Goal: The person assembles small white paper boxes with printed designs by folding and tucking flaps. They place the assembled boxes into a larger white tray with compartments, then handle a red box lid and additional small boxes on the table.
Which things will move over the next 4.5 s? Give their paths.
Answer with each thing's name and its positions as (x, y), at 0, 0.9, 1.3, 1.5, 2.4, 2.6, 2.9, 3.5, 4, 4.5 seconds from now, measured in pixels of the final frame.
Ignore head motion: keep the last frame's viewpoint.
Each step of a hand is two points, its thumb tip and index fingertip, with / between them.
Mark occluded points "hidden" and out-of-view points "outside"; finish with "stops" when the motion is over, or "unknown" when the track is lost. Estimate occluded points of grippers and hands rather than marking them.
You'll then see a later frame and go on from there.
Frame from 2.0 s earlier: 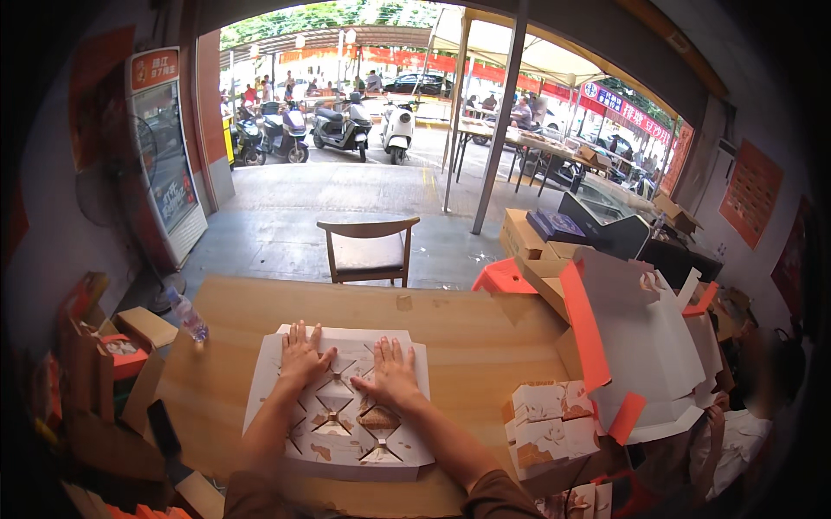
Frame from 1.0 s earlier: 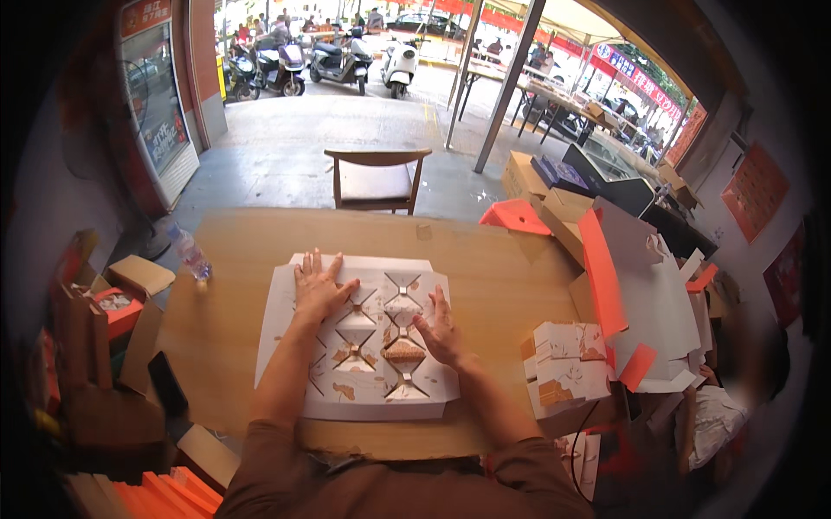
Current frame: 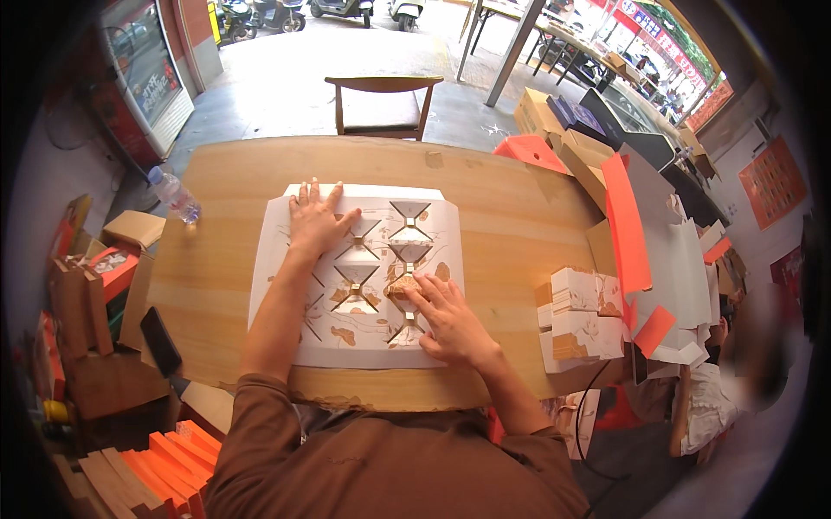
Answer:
left hand: (359, 211)/(338, 183) (357, 213)/(340, 183) (398, 246)/(395, 210) (396, 251)/(394, 214) (401, 287)/(400, 226) (402, 287)/(401, 225) (403, 293)/(402, 228) (398, 290)/(400, 231) stops
right hand: (425, 331)/(411, 286) (401, 338)/(400, 289) stops

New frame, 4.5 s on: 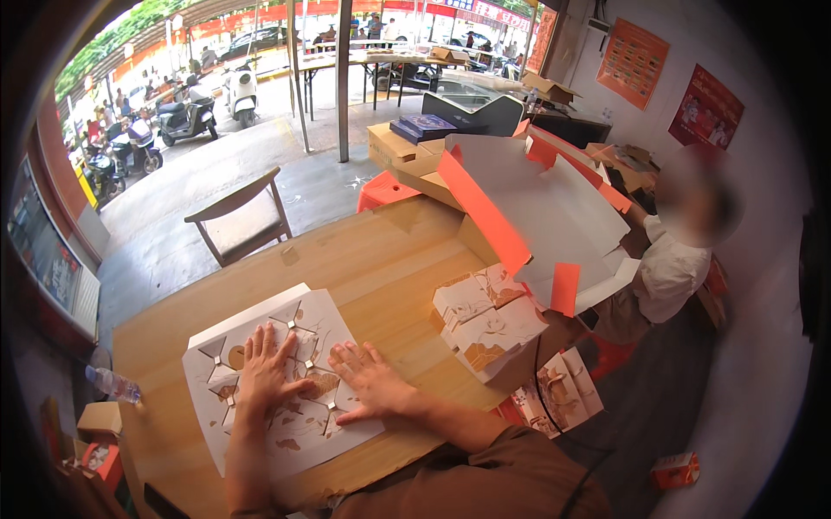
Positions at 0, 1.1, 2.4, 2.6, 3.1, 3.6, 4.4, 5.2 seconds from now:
white die-cut compartment tray: (275, 387) (271, 385) (269, 384) (271, 383) (270, 382) (270, 377) (268, 381) (269, 368)
left hand: (314, 385)/(290, 336) (212, 411)/(189, 390) (189, 406)/(190, 396) (198, 415)/(183, 397) (195, 410)/(178, 389) (197, 406)/(193, 393) (205, 413)/(192, 401) (202, 415)/(184, 392)

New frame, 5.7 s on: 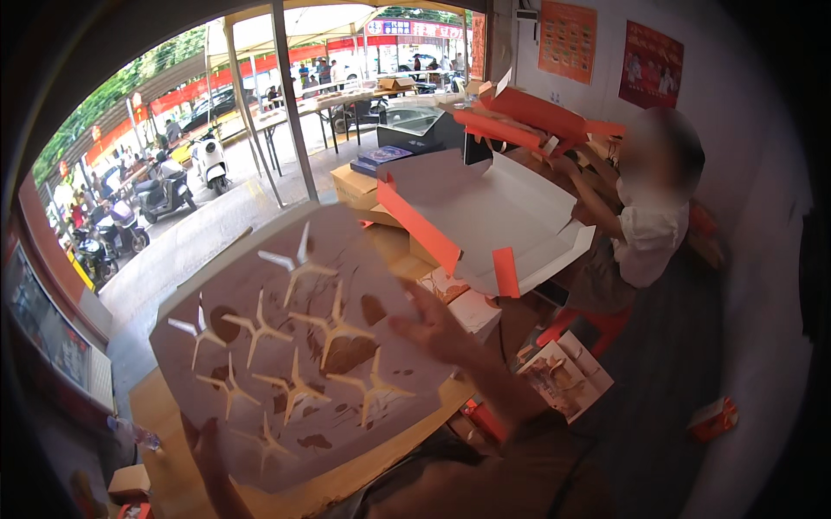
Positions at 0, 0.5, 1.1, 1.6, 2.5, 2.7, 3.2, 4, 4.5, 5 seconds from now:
white die-cut compartment tray: (296, 350) (456, 214) (448, 210) stops
stack of unfolded red boxes: (526, 123) (526, 123) (526, 123) (514, 138) (356, 150) (266, 230) (230, 358) (233, 354) (173, 391) (158, 415)
clear water bottle with blue cap: (135, 433) (135, 433) (135, 433) (135, 433) (135, 433) (135, 433) (135, 433) (138, 429) outside outside
left hand: (210, 420)/(193, 390) (374, 222)/(371, 215) (465, 150)/(443, 164) (469, 168)/(453, 163) (301, 225)/(286, 211) (234, 320)/(219, 306) (215, 424)/(211, 414) (141, 422)/(129, 426) unknown
right hand: (392, 318)/(386, 278) (563, 197)/(565, 186) (614, 166)/(609, 166) (568, 145)/(551, 149) (454, 129)/(427, 131) (367, 184)/(343, 192) (261, 320)/(253, 326) (257, 330)/(252, 329) (177, 375)/(174, 368) (159, 407)/(155, 393)

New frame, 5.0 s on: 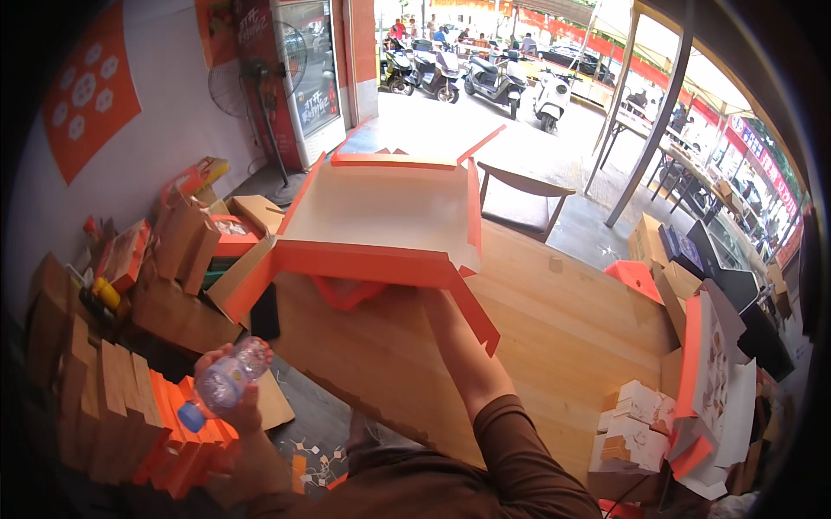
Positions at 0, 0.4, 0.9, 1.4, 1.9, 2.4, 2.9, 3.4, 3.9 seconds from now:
stack of unfolded red boxes: (379, 223) (384, 232) (378, 228) (371, 220) (359, 214) (381, 215) stops
clear water bottle with blue cap: (230, 379) (339, 360) (338, 268) (289, 255) (297, 342) (284, 288) stops
left hand: (252, 385)/(212, 353) (355, 359)/(330, 328) (336, 284)/(326, 256) (297, 266)/(286, 239) (318, 348)/(289, 329) (299, 300)/(272, 282) (455, 453)/(452, 432) (622, 411)/(650, 386) (676, 414)/(706, 393)
right hand: (390, 221)/(396, 209) (398, 242)/(404, 226) (424, 274)/(427, 255) (407, 282)/(425, 239) (375, 258)/(394, 230) (401, 290)/(420, 258) (439, 332)/(446, 314) (429, 318)/(434, 301) (423, 326)/(430, 307)

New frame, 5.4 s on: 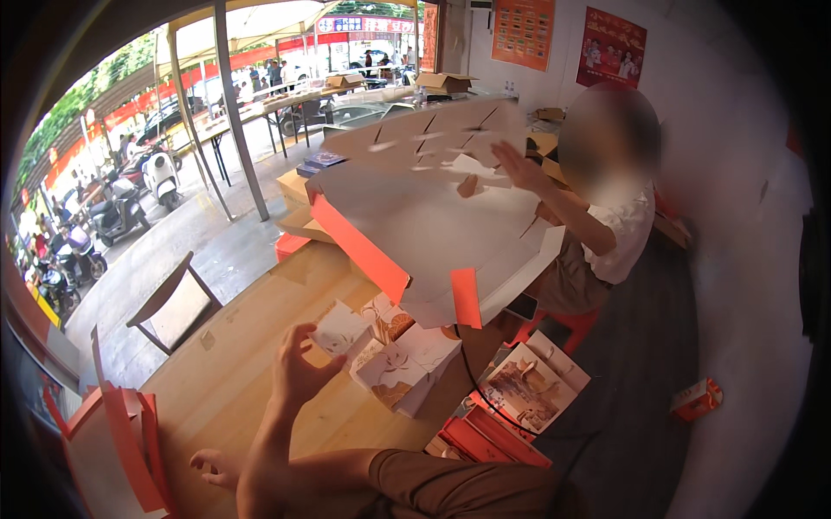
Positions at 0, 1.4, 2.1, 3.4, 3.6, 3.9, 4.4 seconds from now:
small white printed paper box: (340, 332) (217, 391) (222, 394) (224, 407) (222, 377) (217, 388) (217, 390)
left hand: (338, 359)/(312, 330) (222, 411)/(198, 396) (218, 413)/(198, 396) (185, 413)/(188, 401) (210, 417)/(209, 407) stops
right hand: (207, 476)/(193, 462) (229, 387)/(219, 364) (222, 389)/(214, 362) (237, 400)/(220, 393) (231, 398)/(220, 383) (228, 412)/(219, 395) (228, 415)/(223, 397)

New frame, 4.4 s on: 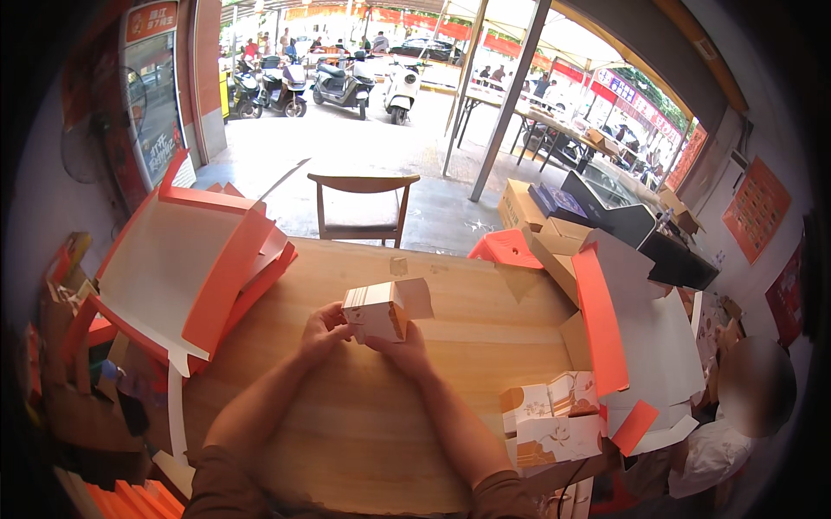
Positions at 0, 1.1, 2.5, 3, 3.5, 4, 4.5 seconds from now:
small white printed paper box: (378, 313) (366, 328) (345, 327) (356, 317) (378, 321) (406, 370) (406, 370)
left hand: (352, 326)/(358, 311) (365, 339)/(339, 290) (338, 324)/(353, 309) (312, 306)/(339, 295) (351, 317)/(353, 307) (361, 350)/(366, 338) (515, 459)/(547, 408)
right hand: (368, 340)/(374, 320) (380, 325)/(385, 298) (384, 322)/(383, 304) (388, 318)/(400, 295) (402, 319)/(417, 295) (373, 321)/(367, 310) (373, 311)/(369, 301)

